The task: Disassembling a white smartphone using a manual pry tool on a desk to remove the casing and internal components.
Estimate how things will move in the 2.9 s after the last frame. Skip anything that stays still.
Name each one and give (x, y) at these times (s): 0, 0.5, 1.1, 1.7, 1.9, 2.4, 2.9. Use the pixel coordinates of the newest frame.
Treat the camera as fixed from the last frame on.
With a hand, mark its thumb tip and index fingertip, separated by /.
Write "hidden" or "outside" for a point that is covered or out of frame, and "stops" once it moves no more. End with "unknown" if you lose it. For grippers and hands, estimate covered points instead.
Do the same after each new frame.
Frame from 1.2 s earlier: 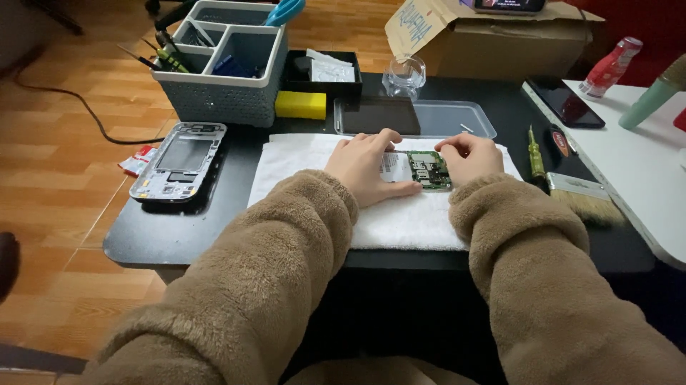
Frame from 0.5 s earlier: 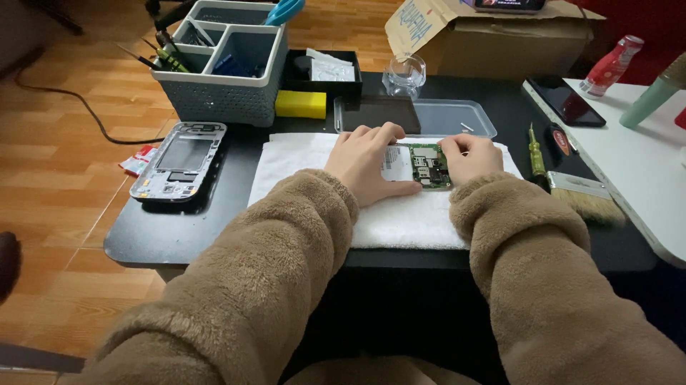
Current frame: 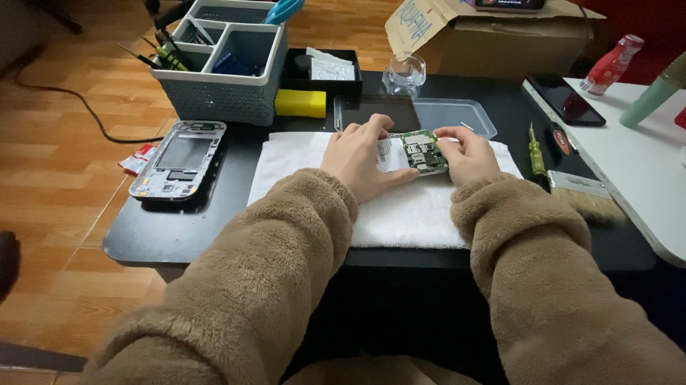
opened smartphone with exposed green circuit board: (401, 156) (409, 151) (415, 171) stops
left hand: (415, 175)/(391, 129) (414, 179)/(393, 126) (417, 195)/(410, 135) (391, 148)/(384, 144) (392, 153)/(385, 151) (404, 155)/(389, 149) (398, 154)/(389, 146)
right hand: (438, 144)/(431, 135) (456, 132)/(450, 116) (497, 123)/(477, 124) (474, 145)/(469, 138) (464, 150)/(461, 143) (477, 146)/(478, 138) (584, 154)/(589, 162)

